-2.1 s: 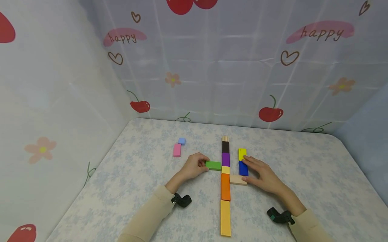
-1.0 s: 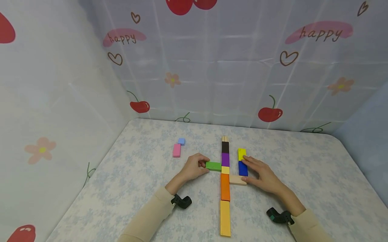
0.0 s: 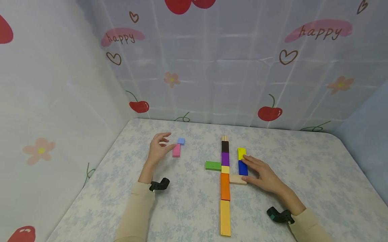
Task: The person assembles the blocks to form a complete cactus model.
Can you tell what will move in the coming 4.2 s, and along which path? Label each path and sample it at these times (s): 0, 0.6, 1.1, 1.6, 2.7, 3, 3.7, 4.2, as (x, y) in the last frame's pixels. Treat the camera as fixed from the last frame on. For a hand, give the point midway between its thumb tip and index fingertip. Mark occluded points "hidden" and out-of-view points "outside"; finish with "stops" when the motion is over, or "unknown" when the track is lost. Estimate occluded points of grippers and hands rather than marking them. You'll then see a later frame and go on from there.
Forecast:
pink rectangular block: (176, 151) (177, 151) (177, 150) (178, 150) (203, 150) (205, 152) (207, 154) (207, 154)
left hand: (176, 139) (179, 150) (178, 150) (178, 150) (203, 149) (205, 151) (207, 153) (207, 154)

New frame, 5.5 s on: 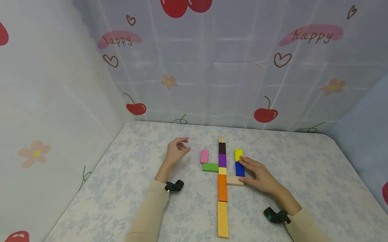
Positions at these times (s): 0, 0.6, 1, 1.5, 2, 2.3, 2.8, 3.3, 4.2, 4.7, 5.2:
small light blue square block: hidden (178, 143) (179, 143) (179, 143) (177, 142) (180, 142) (195, 142) (202, 144) (205, 145) stops
left hand: (190, 143) (178, 142) (179, 142) (179, 142) (177, 141) (180, 140) (195, 141) (202, 143) (206, 145) stops

